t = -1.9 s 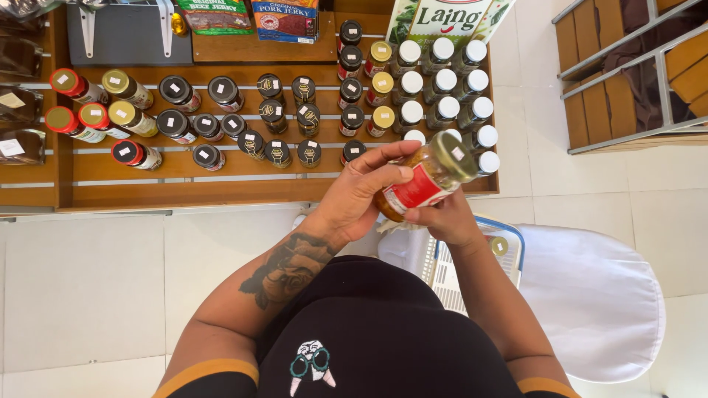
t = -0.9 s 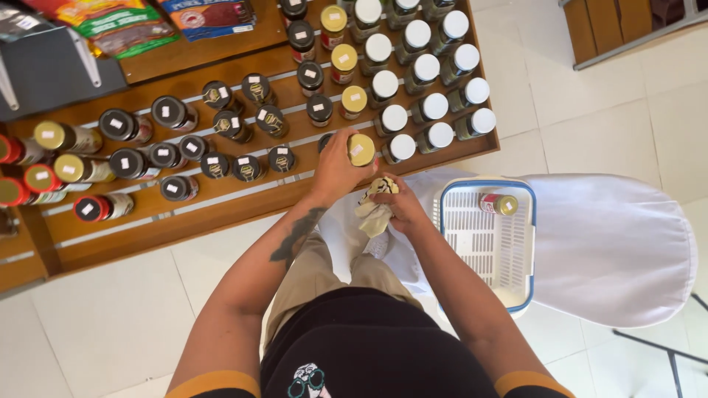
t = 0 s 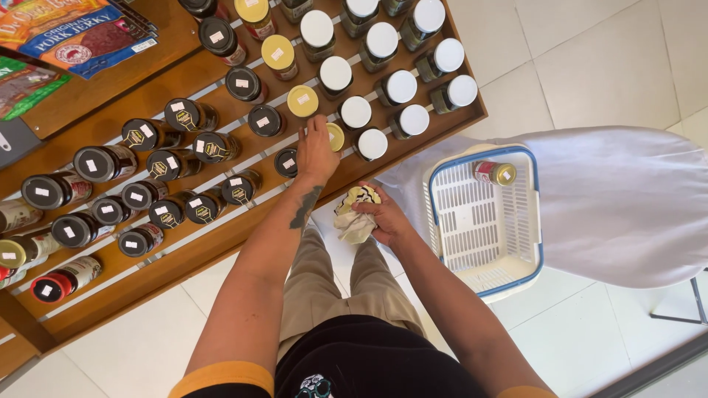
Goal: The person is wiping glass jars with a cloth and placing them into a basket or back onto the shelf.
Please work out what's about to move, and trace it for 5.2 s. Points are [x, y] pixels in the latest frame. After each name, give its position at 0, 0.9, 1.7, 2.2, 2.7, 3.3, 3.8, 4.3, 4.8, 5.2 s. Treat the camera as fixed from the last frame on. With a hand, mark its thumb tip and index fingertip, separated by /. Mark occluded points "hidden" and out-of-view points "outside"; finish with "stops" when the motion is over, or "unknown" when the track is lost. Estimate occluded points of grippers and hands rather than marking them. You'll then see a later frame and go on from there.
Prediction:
gold-lidded jar with red label: [496, 172] [496, 172] [496, 172] [489, 168] [493, 201] [424, 249] [335, 300] [334, 374] [359, 374] [322, 320]
pale yellow patterned cloth: [356, 213] [373, 216] [482, 214] [513, 171] [508, 222] [528, 261] [406, 303] [388, 353] outside [416, 327]
left hand: [341, 153]/[326, 123] [354, 167]/[347, 142] [457, 215]/[450, 197] [452, 204]/[445, 192] [478, 226]/[475, 177] [446, 276]/[439, 214] [325, 328]/[346, 249] outside/[336, 309] [386, 374]/[348, 352] [323, 364]/[308, 260]
right hand: [354, 207]/[358, 183] [384, 199]/[383, 186] [486, 194]/[493, 191] [482, 178]/[505, 161] [493, 212]/[514, 189] [554, 241]/[553, 200] [414, 341]/[404, 360] [398, 335]/[389, 288] outside/[369, 356] [447, 308]/[422, 267]

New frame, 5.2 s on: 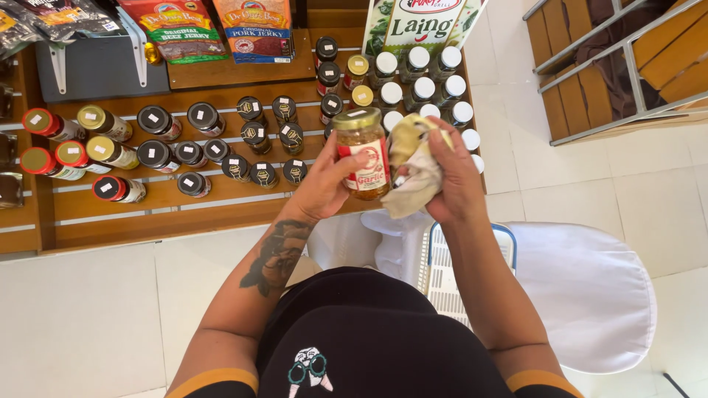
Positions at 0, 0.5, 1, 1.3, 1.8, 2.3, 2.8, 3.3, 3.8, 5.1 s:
gold-lidded jar with red label: [363, 154] [352, 132] [366, 149] [365, 138] [408, 156] [390, 179] [381, 185] [375, 186] stops
pale yellow patterned cloth: [414, 164] [365, 173] [384, 215] [435, 189] [429, 170] [422, 184] [417, 193] [414, 199] [418, 205] [387, 236]
left hand: [364, 156]/[365, 123] [329, 118]/[361, 111] [382, 164]/[368, 117] [381, 164]/[366, 115] [411, 184]/[407, 131] [365, 170]/[372, 145] [364, 172]/[378, 160] [364, 170]/[376, 161] [370, 173]/[379, 159] [366, 196]/[375, 185]
right hand: [434, 134]/[425, 120] [357, 219]/[344, 207] [400, 179]/[388, 155] [436, 165]/[430, 162] [403, 184]/[409, 131] [391, 197]/[397, 165] [381, 198]/[384, 170] [375, 200]/[377, 172] [377, 204]/[387, 172] [378, 221]/[389, 214]

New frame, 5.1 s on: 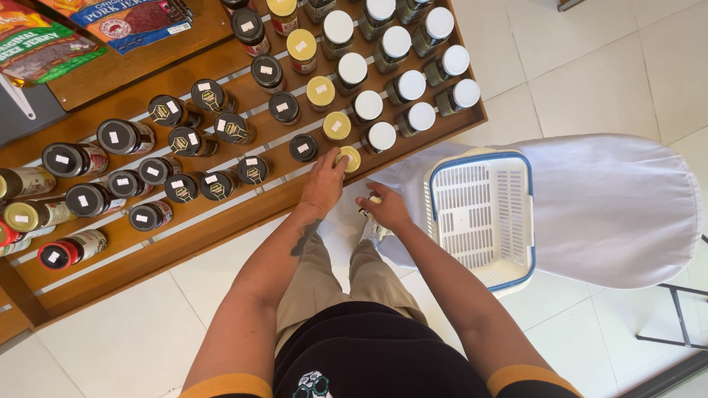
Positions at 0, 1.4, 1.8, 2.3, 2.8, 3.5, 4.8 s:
gold-lidded jar with red label: [347, 159] hidden [336, 169] stops
pale yellow patterned cloth: [373, 216] [345, 176] [331, 193] [345, 199] [346, 212] [340, 205] [297, 67]
black-lidded jar with red label: [303, 148] [307, 153] [306, 155] [303, 160] [303, 158] [297, 168] [297, 168]
left hand: [339, 176]/[346, 159] [314, 171]/[291, 138] [313, 169]/[296, 140] [311, 173]/[291, 145] [315, 169]/[293, 144] [334, 173]/[329, 158] [296, 93]/[287, 70]
right hand: [358, 203]/[371, 185] [363, 141]/[342, 145] [336, 163]/[327, 165] [348, 175]/[343, 171] [350, 188]/[345, 186] [348, 181]/[338, 177] [307, 88]/[294, 55]

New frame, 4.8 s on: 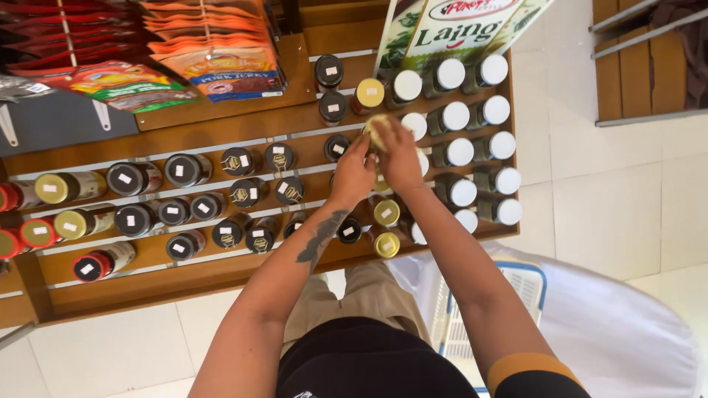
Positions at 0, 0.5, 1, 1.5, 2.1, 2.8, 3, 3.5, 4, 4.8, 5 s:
pale yellow patterned cloth: [378, 133] [391, 106] [426, 101] [427, 81] [421, 78] [398, 108] [406, 156] [409, 142] [391, 95] [415, 150] [413, 158]
gold-lidded jar with red label: [368, 96] [368, 96] [366, 92] [366, 75] [362, 69] [368, 56] stops
gold-lidded jar with red label: [379, 125] [379, 125] [379, 125] [379, 125] [379, 125] [383, 125] [385, 130] [377, 106] [372, 104] [377, 94] [377, 94]
gold-lidded jar with red label: [381, 180] [381, 180] [381, 180] [381, 180] [381, 180] [381, 180] [381, 180] [381, 180] [381, 180] [393, 162] [392, 161]
left hand: [371, 155]/[368, 133] [361, 126]/[356, 107] [358, 120]/[352, 96] [359, 123]/[352, 99] [357, 124]/[350, 99] [386, 147]/[378, 114] [377, 152]/[375, 118] [382, 126]/[368, 92] [375, 127]/[360, 85] [385, 182]/[389, 156] [382, 176]/[387, 151]
right hand: [380, 152]/[379, 123] [393, 111]/[388, 98] [373, 116]/[371, 80] [372, 96]/[370, 62] [368, 87]/[365, 48] [390, 92]/[395, 87] [394, 133]/[396, 124] [401, 115]/[393, 107] [387, 91]/[394, 81] [420, 140]/[423, 129] [412, 150]/[414, 140]

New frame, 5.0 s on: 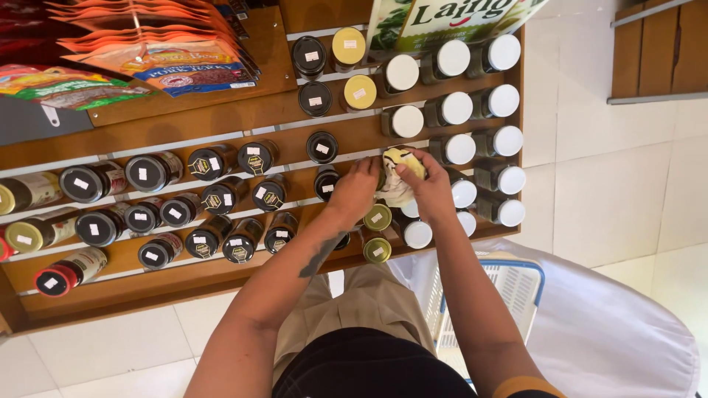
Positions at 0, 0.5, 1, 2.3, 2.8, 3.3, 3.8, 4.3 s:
gold-lidded jar with red label: [376, 216] [376, 216] [376, 216] [389, 192] [386, 171] [390, 181] stops
gold-lidded jar with red label: [375, 248] [375, 248] [375, 248] [375, 248] [375, 248] [375, 248] [395, 252] [388, 228]
pale yellow patterned cloth: [400, 174] [391, 160] [379, 140] [416, 191] [397, 177] [421, 194] [423, 243] [426, 236]
gold-lidded jar with red label: [377, 175] [371, 138] [372, 130] [376, 137] stops
left hand: [367, 187]/[373, 159] [365, 158]/[365, 130] [361, 153]/[364, 116] [387, 213]/[385, 175] [381, 192]/[380, 150] [382, 209]/[382, 164] [391, 272]/[395, 235] [389, 248]/[387, 214]
right hand: [399, 166]/[403, 152] [396, 156]/[398, 136] [378, 151]/[376, 128] [417, 188]/[424, 170] [391, 191]/[389, 171] [424, 192]/[434, 174] [427, 240]/[437, 223] [429, 234]/[437, 216]

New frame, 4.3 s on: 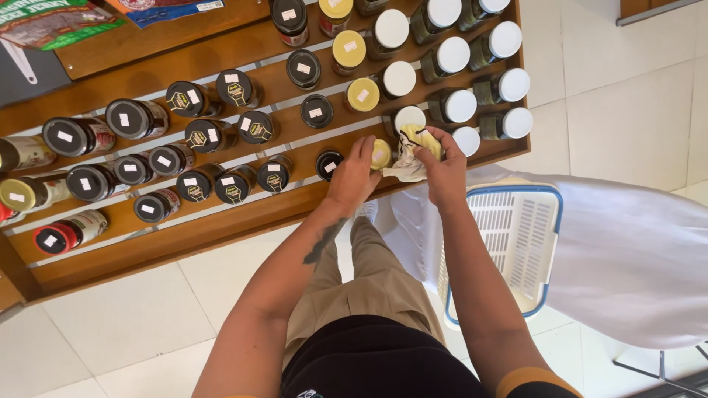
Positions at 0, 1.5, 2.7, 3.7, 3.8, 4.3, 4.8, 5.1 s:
gold-lidded jar with red label: [377, 155] [367, 144] stops
pale yellow patterned cloth: [414, 151] [368, 137] [363, 216] [339, 252] [341, 248] [380, 294] [385, 271] [392, 266]
black-lidded jar with red label: [330, 165] [330, 165] [319, 193] [278, 270] [267, 265] [336, 281] [329, 288] [327, 273]
left hand: [379, 175]/[372, 136] [320, 163]/[303, 130] [333, 198]/[308, 172] [331, 285]/[280, 219] [322, 281]/[271, 221] [368, 298]/[335, 244] [365, 311]/[338, 247] [359, 296]/[320, 228]
right hand: [416, 148]/[424, 128] [370, 143]/[374, 117] [364, 206]/[361, 193] [347, 225]/[328, 191] [346, 227]/[338, 190] [351, 303]/[354, 281] [389, 255]/[364, 211] [403, 251]/[392, 222]

